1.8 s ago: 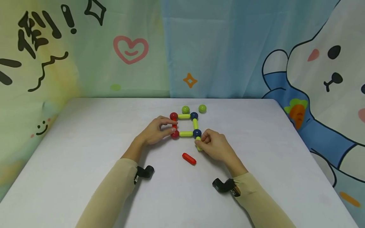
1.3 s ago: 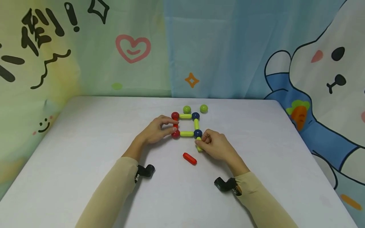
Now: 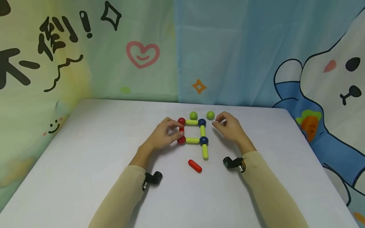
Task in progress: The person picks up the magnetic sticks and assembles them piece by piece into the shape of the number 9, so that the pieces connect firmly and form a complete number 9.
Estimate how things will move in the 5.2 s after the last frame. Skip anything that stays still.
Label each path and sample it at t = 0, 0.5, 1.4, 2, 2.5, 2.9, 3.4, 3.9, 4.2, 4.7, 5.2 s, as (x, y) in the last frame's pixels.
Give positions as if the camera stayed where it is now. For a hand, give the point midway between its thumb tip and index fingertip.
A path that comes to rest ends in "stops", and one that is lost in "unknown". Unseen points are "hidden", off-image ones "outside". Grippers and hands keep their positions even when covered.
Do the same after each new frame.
green magnetic ball: (210, 115) (210, 115) (211, 117) (214, 126) (218, 132) (221, 138) (223, 147) (220, 156) (217, 161) (213, 163) (209, 163)
left hand: (187, 131) (196, 140) (207, 150) stops
right hand: (219, 121) (218, 117) (213, 118) (215, 124) (219, 131) (223, 136) (225, 146) (222, 156) (220, 160) (216, 163) (213, 164)

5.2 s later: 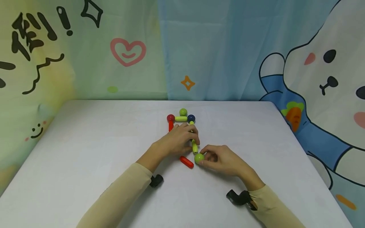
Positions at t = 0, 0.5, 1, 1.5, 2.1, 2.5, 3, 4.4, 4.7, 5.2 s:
left hand: (199, 146) (200, 146) (195, 142) (184, 136) (182, 141) (179, 136) (186, 124) (194, 112) (194, 113) (193, 108)

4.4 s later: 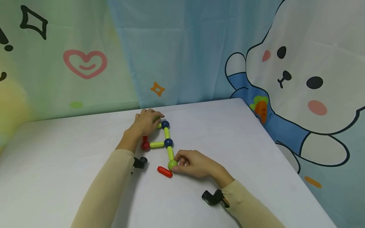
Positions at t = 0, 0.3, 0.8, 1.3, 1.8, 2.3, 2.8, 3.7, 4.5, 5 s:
green magnetic ball: (157, 119) (157, 119) (155, 113) (143, 118) (132, 131) (122, 144) (125, 154) (122, 158) stops
left hand: (167, 118) (167, 118) (166, 113) (154, 118) (142, 129) (133, 142) (134, 150) (129, 153) (140, 148) (148, 153)

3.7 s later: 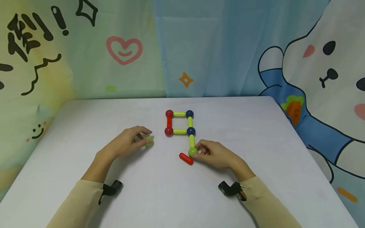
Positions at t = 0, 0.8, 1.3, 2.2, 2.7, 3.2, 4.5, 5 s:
red magnetic stick: (186, 159) (186, 159) (186, 159) (186, 159) (186, 159) (185, 159) (181, 152) (183, 153)
left hand: (156, 138) (166, 135) (173, 140) (186, 153) (190, 157) (190, 159) (186, 152) (188, 152)

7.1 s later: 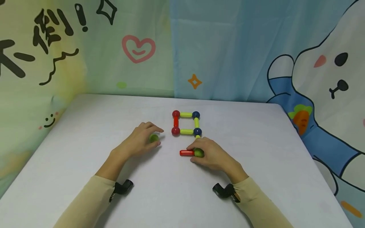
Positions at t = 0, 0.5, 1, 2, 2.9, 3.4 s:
green magnetic ball: (155, 139) (154, 138) (155, 140) (171, 150) (175, 153) (175, 151)
left hand: (167, 137) (163, 138) (164, 140) (178, 150) (183, 152) (183, 151)

